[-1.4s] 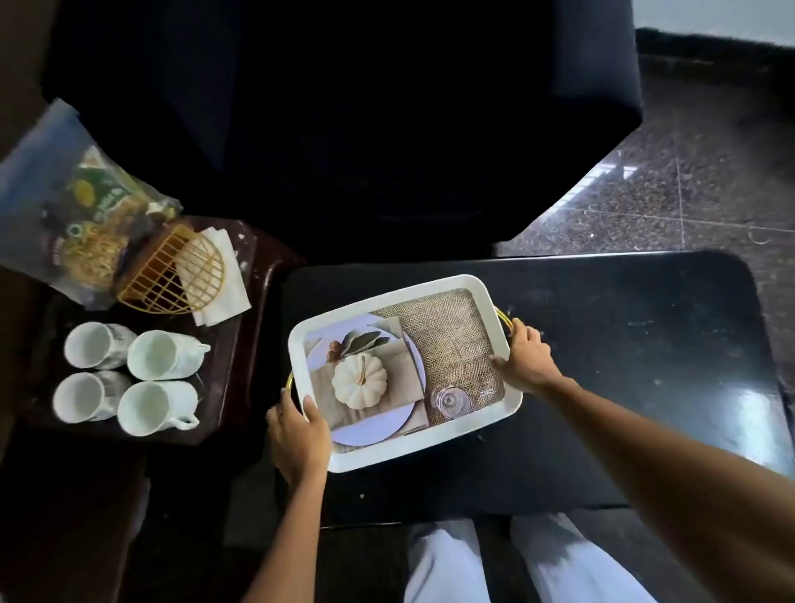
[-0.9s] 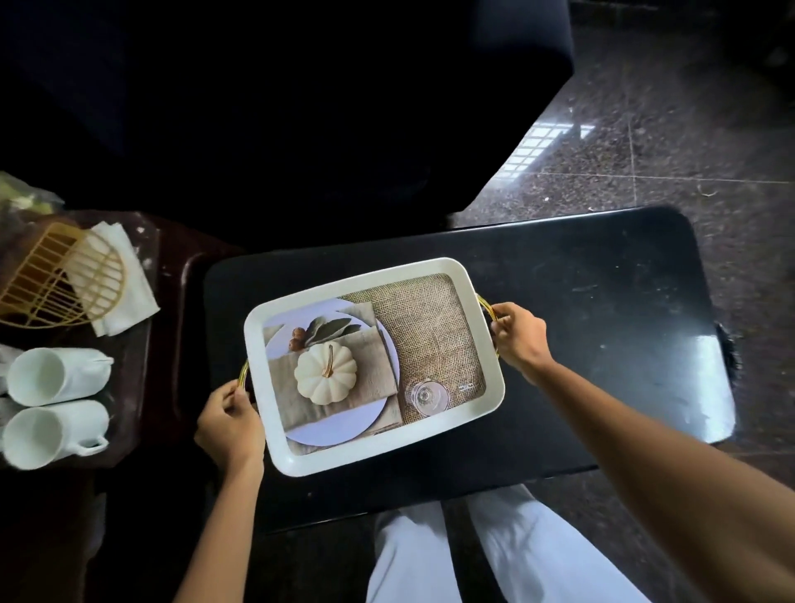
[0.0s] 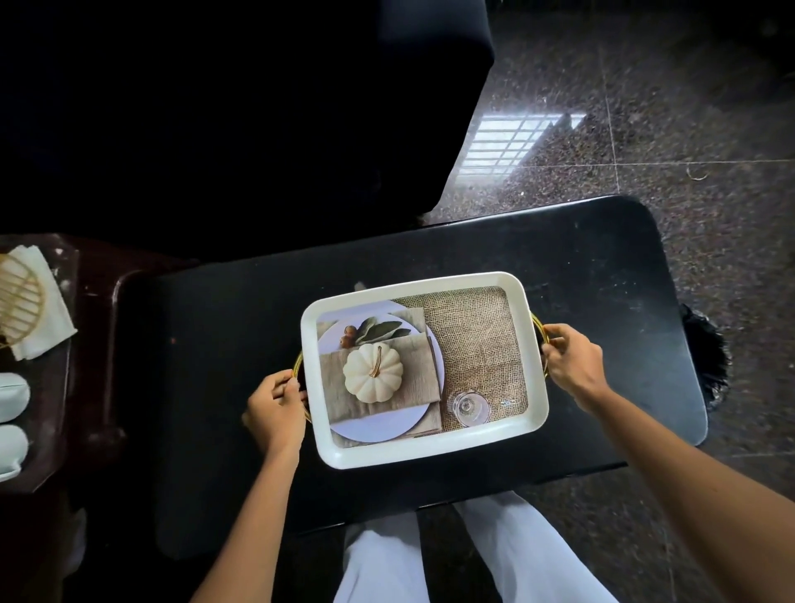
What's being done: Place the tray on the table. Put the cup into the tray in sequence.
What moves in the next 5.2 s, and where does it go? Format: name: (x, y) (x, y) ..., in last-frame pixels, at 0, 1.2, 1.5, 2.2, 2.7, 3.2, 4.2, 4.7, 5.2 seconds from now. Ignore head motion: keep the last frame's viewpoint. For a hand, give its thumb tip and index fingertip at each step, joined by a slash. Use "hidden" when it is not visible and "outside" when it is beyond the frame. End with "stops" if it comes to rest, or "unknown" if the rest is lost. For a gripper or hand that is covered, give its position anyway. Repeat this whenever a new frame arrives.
white printed tray with gold handles: (424, 368) (441, 350) stops
pale greenish-white cup: (7, 451) (7, 451) (7, 451) (54, 478) (323, 439) (353, 432) (341, 437) stops
pale greenish-white cup: (9, 397) (9, 397) (9, 397) (9, 397) (9, 397) (9, 397) (9, 397) outside (57, 395)
left hand: (291, 386)/(294, 375) outside outside outside (281, 452)/(287, 449) (326, 444)/(327, 440) outside outside outside
right hand: (550, 346)/(541, 333) (111, 476)/(107, 437) outside (62, 506)/(35, 514) (343, 455)/(336, 446) (379, 437)/(375, 431) (102, 427)/(90, 417) outside (63, 398)/(58, 394)

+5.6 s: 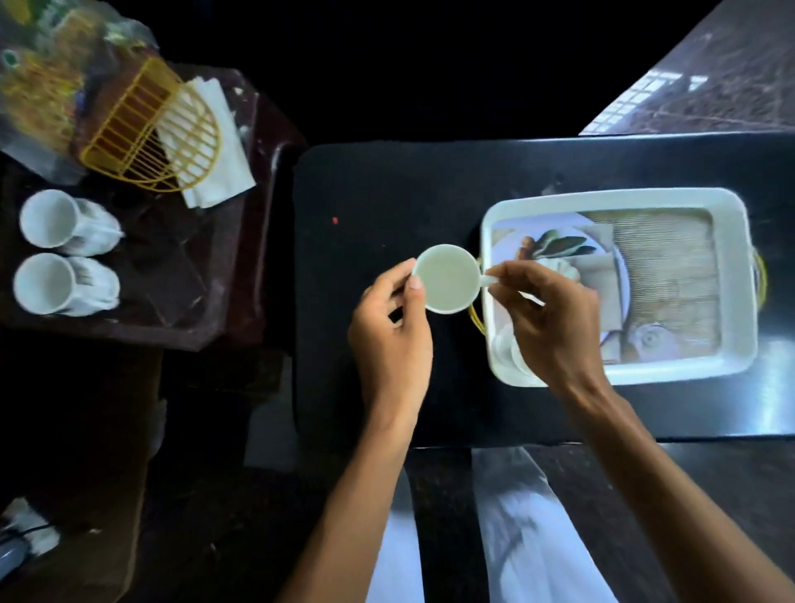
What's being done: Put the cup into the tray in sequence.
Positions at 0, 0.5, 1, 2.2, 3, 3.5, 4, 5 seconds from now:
pale greenish-white cup: (446, 279) (534, 280) (526, 287) stops
white patterned cup: (62, 285) (62, 285) (62, 285) (62, 285) (99, 288) (300, 301) (643, 314) (606, 340)
left hand: (409, 280)/(415, 263) (505, 297)/(517, 267) (498, 310)/(514, 276) (42, 319)/(47, 288) (10, 309)/(35, 286) (242, 329)/(261, 307) (616, 322)/(616, 302) (587, 335)/(590, 331)
right hand: (493, 284)/(490, 275) (578, 282)/(575, 273) (566, 289)/(564, 283) (224, 301)/(212, 284) (118, 317)/(116, 305) (331, 313)/(329, 305) (684, 330)/(689, 322) (641, 351)/(644, 350)

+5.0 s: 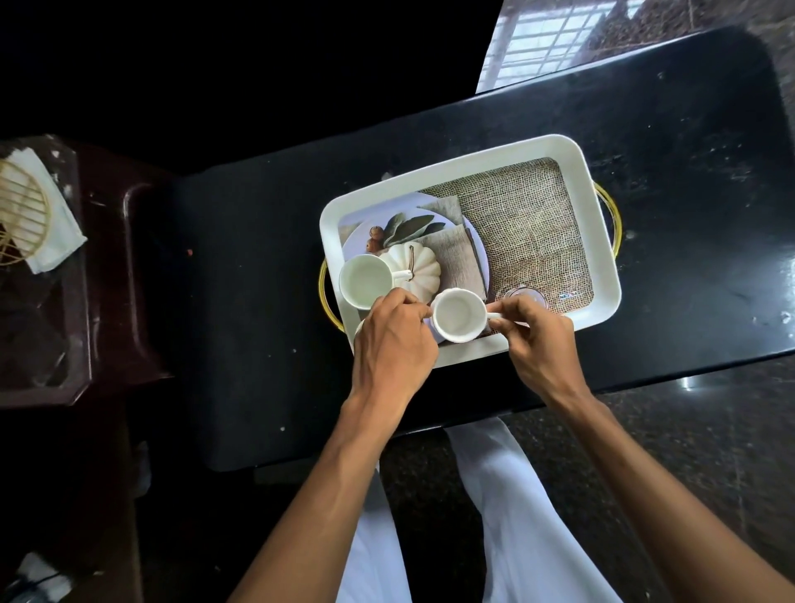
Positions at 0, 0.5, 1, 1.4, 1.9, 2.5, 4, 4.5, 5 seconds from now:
white patterned cup: outside outside outside outside outside (44, 329) (442, 252) stops
left hand: (415, 317)/(429, 311) (399, 307)/(410, 292) (165, 316)/(171, 289) outside outside outside (394, 243)/(420, 230) (396, 251)/(425, 235) (342, 250)/(337, 213)
right hand: (492, 319)/(490, 319) (492, 324)/(485, 299) (295, 303)/(290, 284) (23, 333)/(18, 315) outside (49, 334)/(51, 330) (472, 251)/(475, 247) (470, 257)/(473, 252) (439, 248)/(441, 226)

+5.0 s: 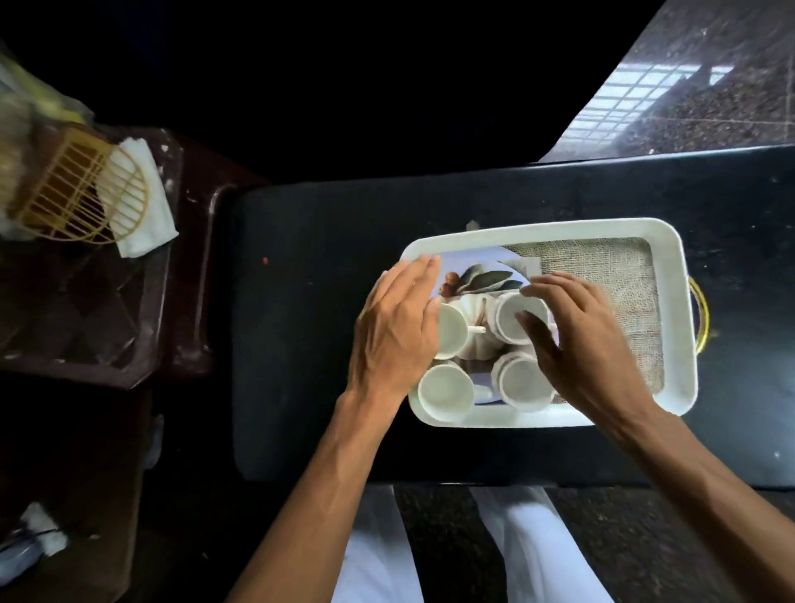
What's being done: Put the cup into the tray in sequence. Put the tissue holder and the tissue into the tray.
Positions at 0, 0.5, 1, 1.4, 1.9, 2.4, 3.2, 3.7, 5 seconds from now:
gold wire tissue holder with wooden base: (81, 187) (81, 187) (81, 187) (55, 168) (164, 304) (561, 342) (628, 343) (619, 346) hidden
left hand: (429, 300)/(429, 262) (185, 287)/(158, 243) (113, 218)/(49, 141) (69, 209)/outside (110, 330)/(112, 277) (563, 370)/(546, 313) (644, 309)/(649, 305) (629, 315)/(634, 318) (123, 256)/(113, 223)
right hand: (526, 317)/(530, 294) (235, 308)/(270, 235) (94, 271)/(115, 199) (79, 259)/(120, 192) (128, 338)/(141, 301) (606, 402)/(610, 365) (697, 351)/(665, 344) (684, 349)/(658, 349) (141, 257)/(171, 187)

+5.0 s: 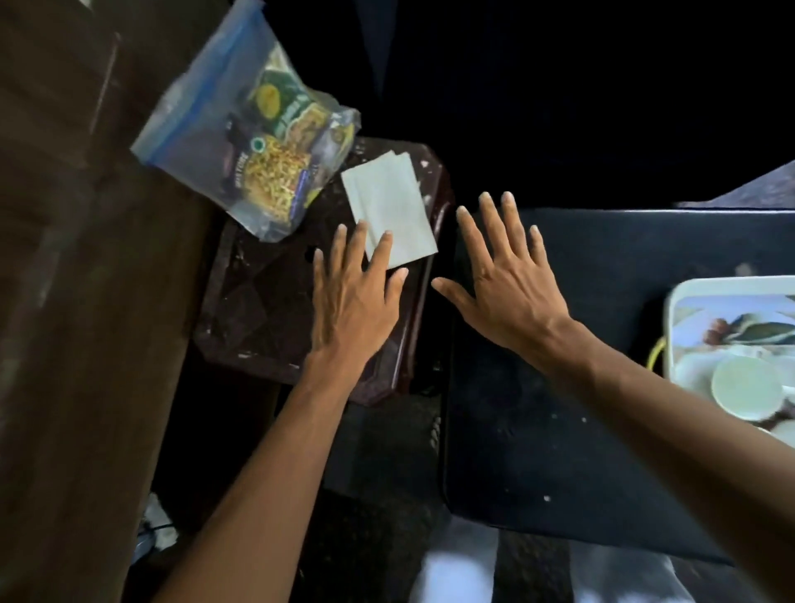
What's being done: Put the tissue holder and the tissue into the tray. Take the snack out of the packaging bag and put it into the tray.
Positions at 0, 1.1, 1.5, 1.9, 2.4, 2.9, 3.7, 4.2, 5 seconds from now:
folded white tissues: (389, 210) (457, 235) (563, 304) (785, 354) outside outside outside stops
left hand: (399, 270)/(382, 235) (406, 260)/(379, 233) (537, 259)/(502, 234) (725, 299)/(730, 291) outside outside outside (526, 305)/(506, 266) (189, 166)/(192, 185)
right hand: (437, 275)/(470, 206) (474, 261)/(473, 262) (601, 324)/(596, 323) outside outside outside outside (589, 336)/(631, 265) (355, 303)/(386, 222)

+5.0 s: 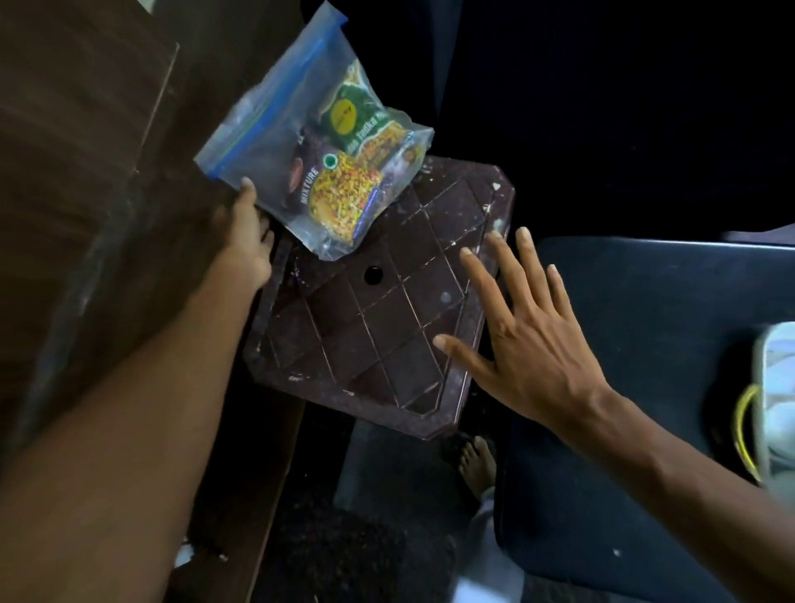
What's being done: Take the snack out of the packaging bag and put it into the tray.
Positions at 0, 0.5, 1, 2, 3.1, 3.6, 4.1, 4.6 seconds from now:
clear zip bag of snack packets: (317, 143) (413, 149) outside hidden hidden hidden hidden hidden
left hand: (255, 179)/(252, 197) (373, 139)/(372, 155) unknown
right hand: (440, 335)/(474, 249) (596, 414)/(595, 375) unknown

